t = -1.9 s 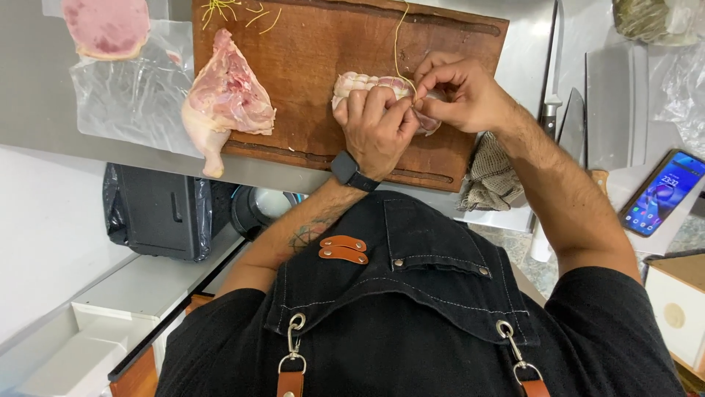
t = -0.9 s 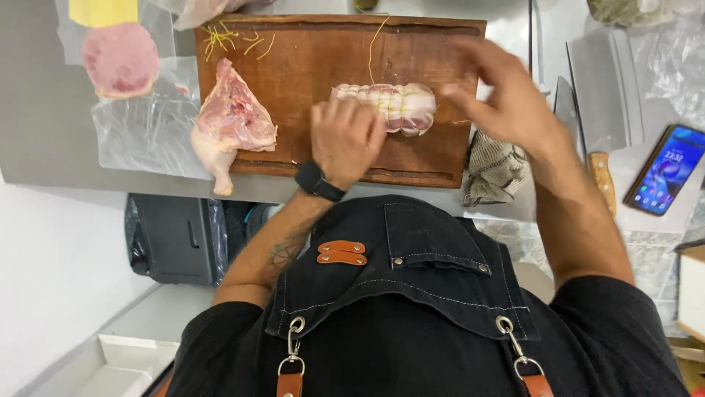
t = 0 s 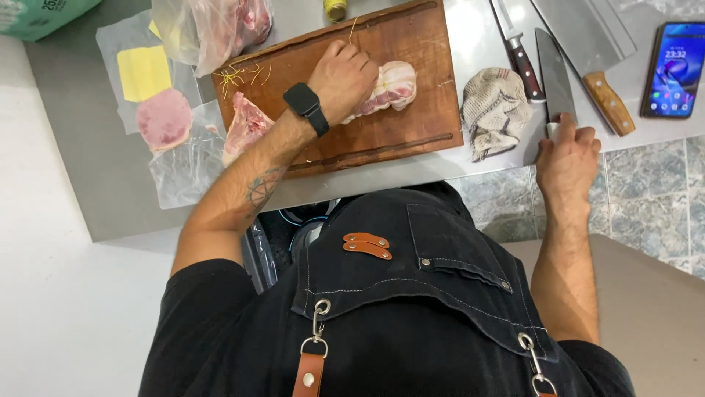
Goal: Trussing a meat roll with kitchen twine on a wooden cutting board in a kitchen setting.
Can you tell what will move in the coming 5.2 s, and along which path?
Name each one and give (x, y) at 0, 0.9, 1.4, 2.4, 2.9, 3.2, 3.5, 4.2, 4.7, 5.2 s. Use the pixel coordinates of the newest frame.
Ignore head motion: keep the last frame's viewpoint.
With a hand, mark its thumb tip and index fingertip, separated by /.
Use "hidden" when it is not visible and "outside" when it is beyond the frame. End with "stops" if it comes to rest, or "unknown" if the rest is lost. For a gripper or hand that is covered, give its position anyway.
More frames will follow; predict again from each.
white-handled chef's knife: (557, 97) (401, 129) (396, 119) (562, 82) (550, 90) stops
length of yellow twine: (352, 35) (370, 47) (373, 45) (295, 50) (413, 50) (427, 53) (421, 72) (398, 117) (400, 121) (395, 104)
left hand: (372, 71)/(365, 75) (374, 62)/(367, 70) (378, 59)/(373, 65) (293, 39)/(291, 42) (421, 53)/(410, 57) (421, 52)/(408, 57) (410, 60)/(397, 57) (385, 62)/(375, 54) (394, 63)/(382, 59) (392, 58)/(376, 55)
right hand: (550, 144)/(565, 117) (402, 143)/(411, 106) (394, 129)/(406, 90) (550, 116)/(565, 94) (411, 58)/(414, 53) (433, 57)/(432, 66) (437, 94)/(439, 106) (411, 151)/(410, 153) (406, 152)/(414, 158) (402, 109)/(402, 112)

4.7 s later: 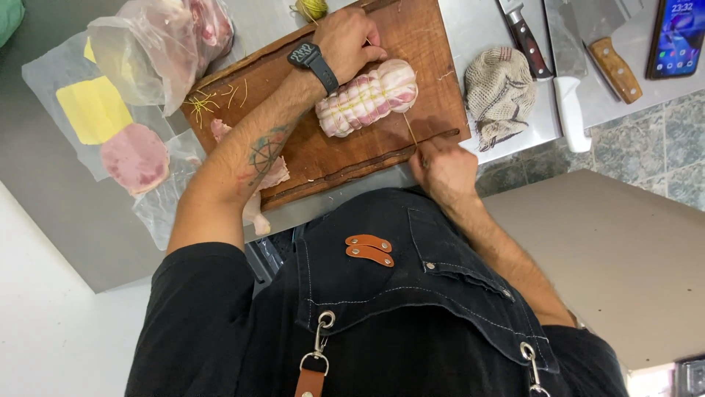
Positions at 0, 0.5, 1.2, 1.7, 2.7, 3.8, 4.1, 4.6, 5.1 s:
length of yellow twine: (408, 124) (407, 114) (407, 124) (411, 129) (383, 65) (380, 61) (385, 59) (382, 60) (387, 67)
left hand: (387, 53)/(374, 51) (390, 54)/(370, 53) (403, 35)/(368, 47) (400, 52)/(366, 55) (369, 53)/(384, 72) (378, 57)/(373, 72) (390, 60)/(376, 77) (382, 61)/(374, 86) (382, 70)/(384, 76)
right hand: (417, 152)/(426, 158) (416, 120)/(414, 121) (423, 155)/(421, 153) (438, 171)/(443, 180) (377, 77)/(379, 66) (379, 67)/(377, 70) (401, 64)/(384, 57) (388, 68)/(384, 56) (402, 78)/(400, 85)

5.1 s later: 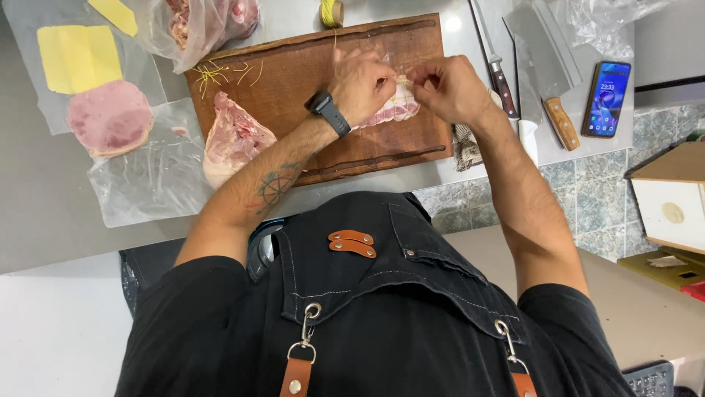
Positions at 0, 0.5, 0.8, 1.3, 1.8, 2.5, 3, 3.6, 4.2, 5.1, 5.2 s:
length of yellow twine: (401, 77) (401, 95) (401, 95) (405, 80) (406, 105) (408, 83) (405, 77) (403, 73) (407, 73) (406, 87) (406, 88)
left hand: (394, 79)/(394, 87) (395, 71)/(395, 89) (395, 71)/(395, 86) (399, 103)/(393, 106) (400, 103)/(396, 105) (402, 108)/(403, 109) (403, 109)/(403, 111) (403, 111)/(401, 116) (404, 113)/(406, 110) stops
right hand: (414, 87)/(411, 92) (405, 115)/(404, 111) (404, 116)/(405, 111) (413, 66)/(411, 68) (415, 113)/(412, 113) (411, 65)/(410, 68) (401, 55)/(406, 60) (402, 48)/(406, 53) (407, 57)/(407, 60) (410, 79)/(424, 72) (412, 84)/(418, 89)

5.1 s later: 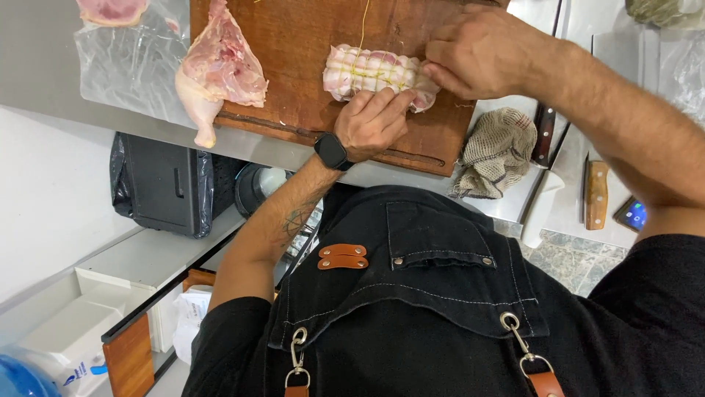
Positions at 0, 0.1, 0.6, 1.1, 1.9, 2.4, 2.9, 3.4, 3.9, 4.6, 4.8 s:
length of yellow twine: (419, 79) (415, 81) (413, 81) (405, 80) (395, 57) (398, 57) (400, 57) (375, 40) (394, 44) (395, 56) (395, 55)
left hand: (403, 108)/(409, 105) (405, 107)/(406, 108) (407, 108)/(404, 112) (409, 104)/(402, 112) (392, 44)/(378, 32) (402, 98)/(406, 82) (409, 78)/(401, 67) (337, 17)/(333, 9) (385, 74)/(388, 67) (411, 94)/(408, 94) (413, 87)/(405, 94)
right hand: (429, 73)/(451, 70) (421, 80)/(430, 87) (415, 69)/(420, 83) (412, 80)/(405, 81) (407, 86)/(398, 85) (408, 82)/(406, 87) (408, 82)/(405, 88) (405, 82)/(400, 91) (408, 79)/(400, 82) (407, 76)/(396, 78) (409, 74)/(399, 72)

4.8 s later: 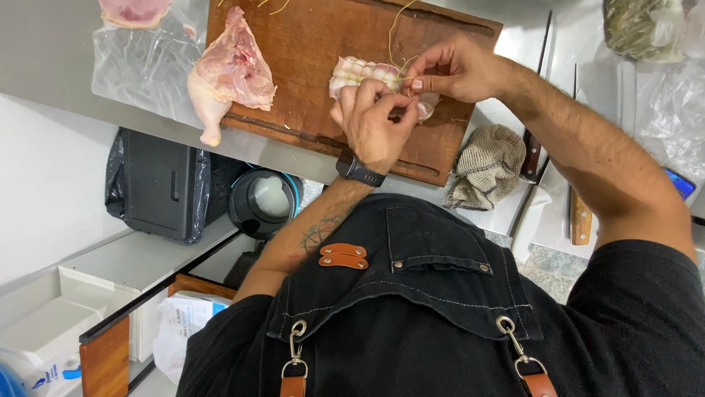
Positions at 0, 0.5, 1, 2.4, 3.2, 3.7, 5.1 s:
white-handled chef's knife: (546, 178) (546, 178) (546, 178) (546, 178) (541, 182) (430, 152) (586, 164)
length of yellow twine: (400, 69) (407, 64) (405, 69) (396, 40) (405, 27) (425, 61) outside
left hand: (415, 99)/(408, 105) (410, 100)/(401, 79) (421, 103)/(413, 104) (421, 135)/(440, 83) (399, 69)/(390, 82) (422, 65)/(414, 66) outside/(304, 2)
right hand: (412, 88)/(403, 85) (420, 95)/(411, 88) (421, 95)/(417, 89) (543, 144)/(558, 121) (531, 199)/(539, 183) (432, 170)/(448, 129) (559, 184)/(579, 163)

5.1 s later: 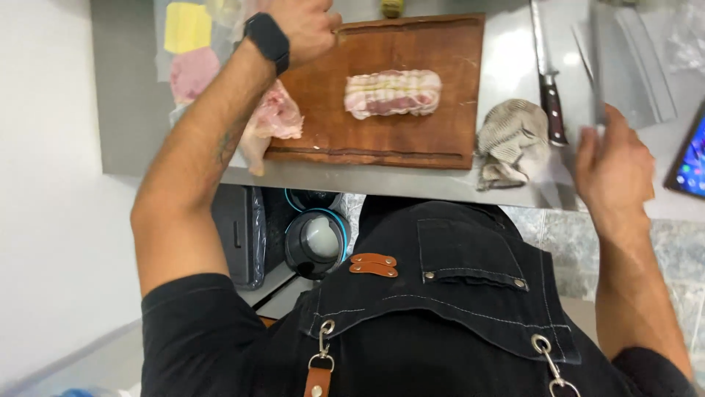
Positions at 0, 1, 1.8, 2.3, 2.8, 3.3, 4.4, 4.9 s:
white-handled chef's knife: (613, 105) (581, 126) stops
length of yellow twine: (338, 33) (380, 9) (419, 31) (463, 65) (437, 116) (428, 131) (425, 134) (435, 49)
left hand: (322, 35)/(314, 42) (381, 19)/(372, 15) (295, 39)/(298, 35) (453, 50)/(439, 56) (434, 77)/(421, 64) (434, 74)/(419, 67) (441, 71)/(422, 67) (430, 51)/(435, 44)
right hand: (588, 131)/(605, 106) (360, 19)/(369, 10) (458, 45)/(464, 42) (482, 79)/(476, 81) (444, 144)/(441, 137) (432, 180)/(427, 183) (414, 139)/(412, 137) (431, 52)/(439, 46)

